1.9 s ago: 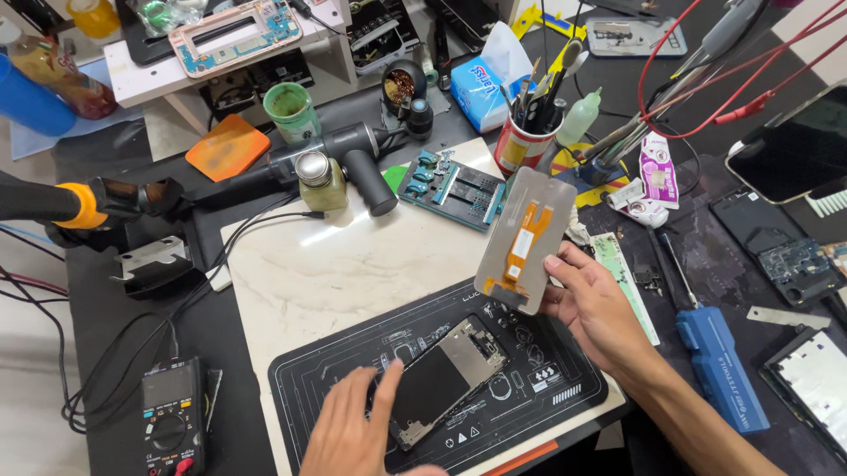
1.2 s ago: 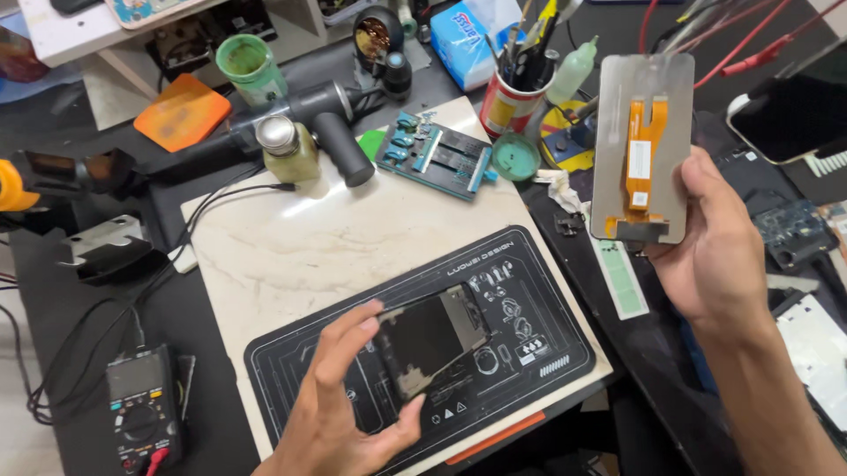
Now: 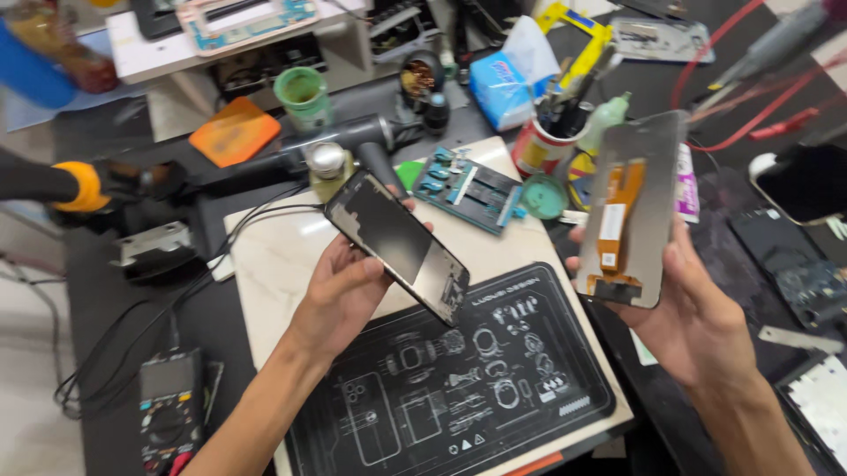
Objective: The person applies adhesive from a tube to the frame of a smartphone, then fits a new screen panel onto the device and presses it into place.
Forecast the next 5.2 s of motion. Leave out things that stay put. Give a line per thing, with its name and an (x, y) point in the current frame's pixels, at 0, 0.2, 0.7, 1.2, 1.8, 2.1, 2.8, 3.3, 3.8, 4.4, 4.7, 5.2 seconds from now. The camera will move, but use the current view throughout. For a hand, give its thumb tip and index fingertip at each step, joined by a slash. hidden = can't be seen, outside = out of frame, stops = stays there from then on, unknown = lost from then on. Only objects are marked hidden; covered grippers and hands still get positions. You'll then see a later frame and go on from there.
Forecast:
black smartphone frame: (396, 246) (392, 245) (385, 238) (379, 237) (386, 242) (387, 238) (402, 249) (441, 276) (451, 282) stops
screen panel with orange flex cable: (631, 212) (623, 213) (551, 243) (608, 227) (603, 234) (533, 270) (516, 277) (498, 273) (494, 268) (473, 273) (465, 276) (459, 278)
left hand: (380, 266)/(393, 196) (365, 260)/(393, 195) (362, 265)/(383, 183) (359, 272)/(375, 178) (358, 261)/(384, 183) (361, 261)/(380, 181) (393, 296)/(391, 189) (441, 300)/(435, 225) (448, 303)/(441, 230) (445, 300)/(438, 226) (448, 305)/(443, 232) (451, 312)/(446, 236)
right hand: (674, 245)/(626, 200) (601, 296)/(630, 197) (540, 343)/(589, 240) (574, 317)/(661, 219) (569, 333)/(657, 234) (542, 354)/(595, 255) (534, 362)/(580, 255) (511, 339)/(544, 233) (498, 329)/(532, 239) (487, 345)/(519, 249) (481, 353)/(503, 261) (479, 355)/(481, 277)

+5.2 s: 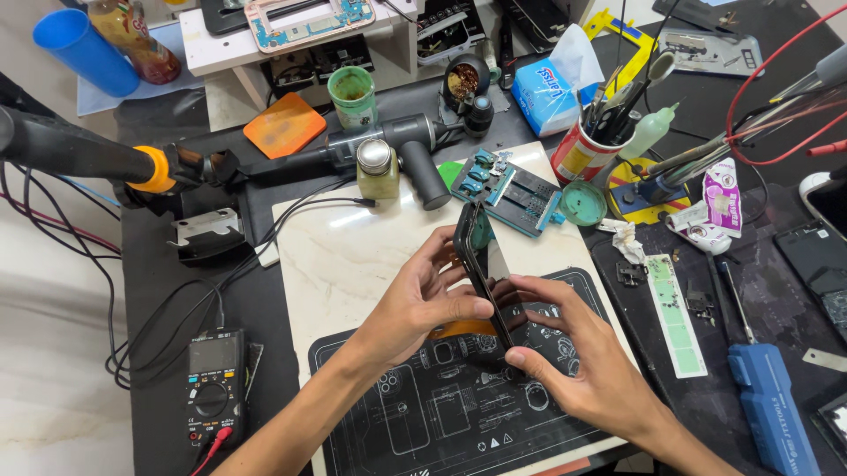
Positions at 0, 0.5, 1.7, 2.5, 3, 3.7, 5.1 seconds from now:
black smartphone frame: (483, 282) (482, 284) (485, 288) (515, 378) (526, 387) (507, 341) (495, 317)
screen panel with orange flex cable: (494, 278) (492, 282) (494, 282) (521, 378) (528, 387) (507, 341) (495, 317)
left hand: (485, 311)/(481, 236) (487, 314)/(485, 237) (491, 320)/(489, 237) (482, 394)/(534, 309) (486, 397)/(532, 340) (462, 318)/(515, 271) (450, 274)/(504, 263)
right hand: (510, 356)/(515, 278) (507, 360)/(509, 283) (506, 359)/(506, 282) (538, 356)/(536, 279) (536, 352)/(531, 323) (606, 323)/(600, 259) (513, 397)/(527, 370)

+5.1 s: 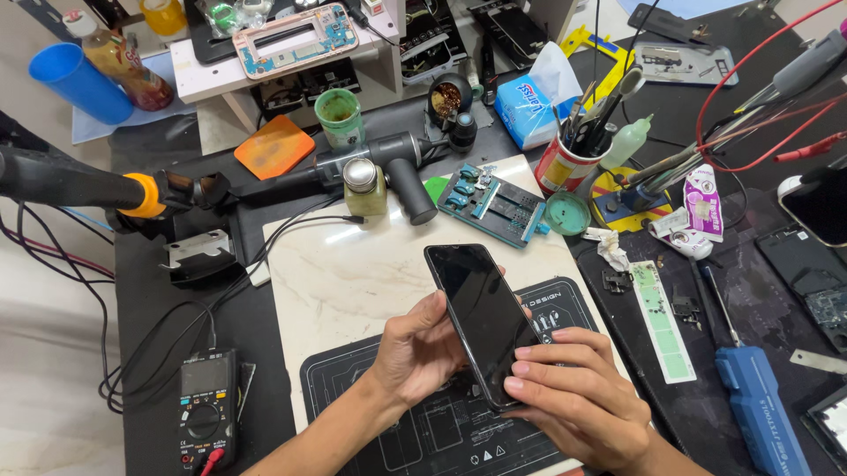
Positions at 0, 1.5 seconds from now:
black smartphone frame: (484, 327) (535, 370)
screen panel with orange flex cable: (484, 327) (535, 373)
left hand: (439, 285)/(494, 273) (518, 385)/(535, 363)
right hand: (504, 406)/(516, 378) (555, 347)/(550, 326)

